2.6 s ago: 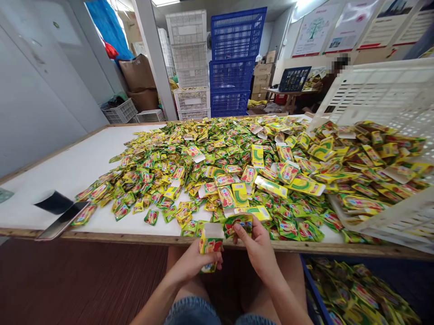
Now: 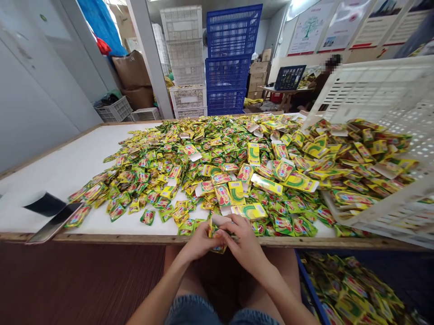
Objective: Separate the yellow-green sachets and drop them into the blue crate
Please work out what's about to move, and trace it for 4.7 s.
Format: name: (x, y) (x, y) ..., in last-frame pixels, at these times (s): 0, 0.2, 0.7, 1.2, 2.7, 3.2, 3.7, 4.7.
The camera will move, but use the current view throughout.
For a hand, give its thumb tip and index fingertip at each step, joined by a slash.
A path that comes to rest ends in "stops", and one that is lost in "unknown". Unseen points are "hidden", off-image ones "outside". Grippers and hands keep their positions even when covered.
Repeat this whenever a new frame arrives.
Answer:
yellow-green watermelon carton: (167, 191) (167, 191) (167, 191) (167, 191) (179, 188) (176, 185) (188, 214) (169, 239)
yellow-green watermelon carton: (174, 173) (174, 173) (174, 173) (174, 173) (174, 173) (174, 173) (202, 198) (206, 196)
left hand: (226, 238)/(225, 227) (223, 231)/(219, 218) (211, 226)/(211, 223) (211, 227)/(212, 223) (183, 198)/(179, 190) (181, 189)/(177, 184) (185, 224)/(185, 217) (168, 238)/(169, 226)
right hand: (221, 232)/(218, 233) (225, 226)/(224, 218) (223, 224)/(218, 220) (221, 230)/(216, 224) (248, 236)/(245, 230) (209, 234)/(203, 233) (203, 215)/(207, 210) (213, 197)/(214, 198)

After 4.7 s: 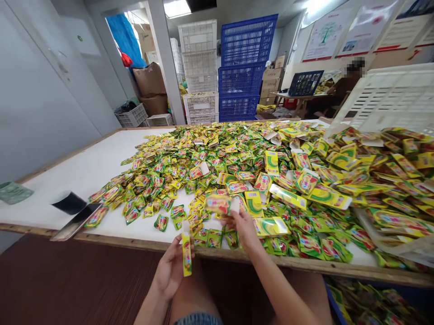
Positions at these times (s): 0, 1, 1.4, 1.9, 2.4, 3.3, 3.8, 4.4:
yellow-green watermelon carton: (186, 250) (175, 256) (183, 249) (185, 251) (192, 254) (220, 256) (231, 235) (226, 237)
yellow-green watermelon carton: (222, 205) (238, 187) stops
bunch of yellow-green sachets: (213, 238) (215, 238) (216, 238) (211, 236) (217, 230) (221, 236) hidden hidden
left hand: (185, 249)/(185, 235) (180, 253)/(184, 238) (192, 244)/(195, 234) (194, 246)/(196, 239) (203, 246)/(203, 249) (233, 257)/(231, 255) (234, 241)/(226, 220) (218, 233)/(218, 222)
right hand: (231, 207)/(232, 208) (206, 220)/(203, 209) (225, 238)/(220, 231) (212, 242)/(211, 230) (216, 232)/(216, 225) (224, 233)/(220, 231) (236, 234)/(238, 225) (234, 232)/(230, 222)

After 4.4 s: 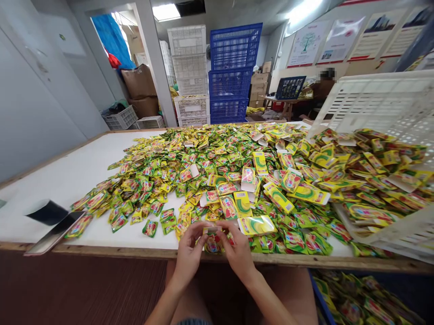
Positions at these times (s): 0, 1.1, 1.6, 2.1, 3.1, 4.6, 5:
yellow-green watermelon carton: (212, 238) (292, 258) hidden hidden hidden hidden hidden
yellow-green watermelon carton: (228, 208) (228, 208) (228, 203) (173, 223) (167, 246) (194, 253) (201, 255)
bunch of yellow-green sachets: hidden hidden hidden hidden (200, 226) (213, 234) (222, 232)
left hand: (206, 234)/(206, 223) (203, 242)/(204, 230) (222, 210)/(238, 205) (183, 221)/(175, 215) (173, 235)/(176, 229) (203, 244)/(203, 233) (211, 253)/(209, 242)
right hand: (221, 232)/(218, 223) (281, 257)/(271, 245) (291, 265)/(283, 254) (229, 241)/(224, 240) (205, 221)/(198, 217) (211, 231)/(213, 221) (219, 232)/(220, 231)

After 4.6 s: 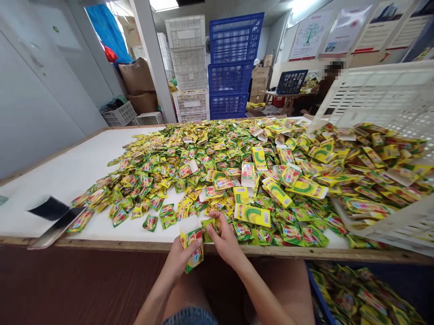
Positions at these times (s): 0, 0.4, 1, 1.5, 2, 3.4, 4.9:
yellow-green watermelon carton: (193, 246) (199, 249) (205, 249) (211, 243) (213, 241) (208, 230) hidden
bunch of yellow-green sachets: (211, 227) (219, 226) (210, 235) (214, 224) (216, 217) hidden hidden
left hand: (201, 238)/(202, 227) (208, 246)/(207, 236) (221, 250)/(217, 248) (227, 242)/(224, 238) (227, 241)/(226, 240) (206, 228)/(209, 224) (196, 236)/(199, 232)
right hand: (209, 225)/(211, 215) (216, 226)/(217, 225) (216, 238)/(211, 235) (221, 223)/(218, 221) (215, 224)/(216, 214) (214, 230)/(210, 225) (268, 226)/(263, 211)

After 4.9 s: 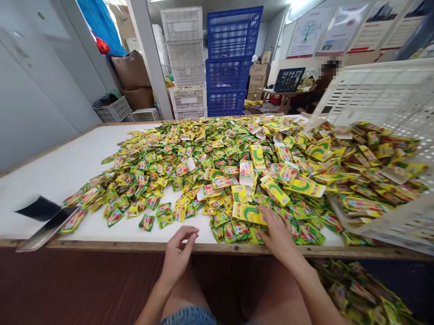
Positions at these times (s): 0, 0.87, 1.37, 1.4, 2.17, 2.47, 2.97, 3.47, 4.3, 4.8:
yellow-green watermelon carton: (250, 213) (180, 243) (161, 241) (163, 241) (177, 235) (176, 243) (183, 242) (189, 227) (200, 238) (204, 256)
bunch of yellow-green sachets: hidden hidden (183, 229) (183, 230) (195, 232) (200, 231) (207, 229) (207, 236) (216, 230) (220, 231)
left hand: (194, 238)/(197, 233) (188, 236)/(191, 226) (170, 236)/(171, 225) (172, 236)/(172, 224) (184, 238)/(188, 228) (182, 235)/(189, 226) (190, 235)/(196, 223) (197, 239)/(202, 223) (210, 247)/(208, 230) (213, 251)/(213, 237)

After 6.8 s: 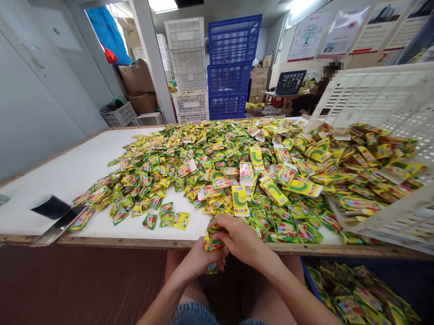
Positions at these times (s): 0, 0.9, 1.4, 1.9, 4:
yellow-green watermelon carton: (212, 252) (213, 226) (212, 226) (212, 228) hidden
left hand: (228, 252)/(224, 253) (214, 228)/(203, 214) (208, 223)/(208, 213) (208, 221)/(211, 218) (109, 179)/(100, 181)
right hand: (218, 235)/(210, 231) (223, 226)/(222, 220) (219, 222)/(215, 214) (215, 221)/(214, 219) unknown

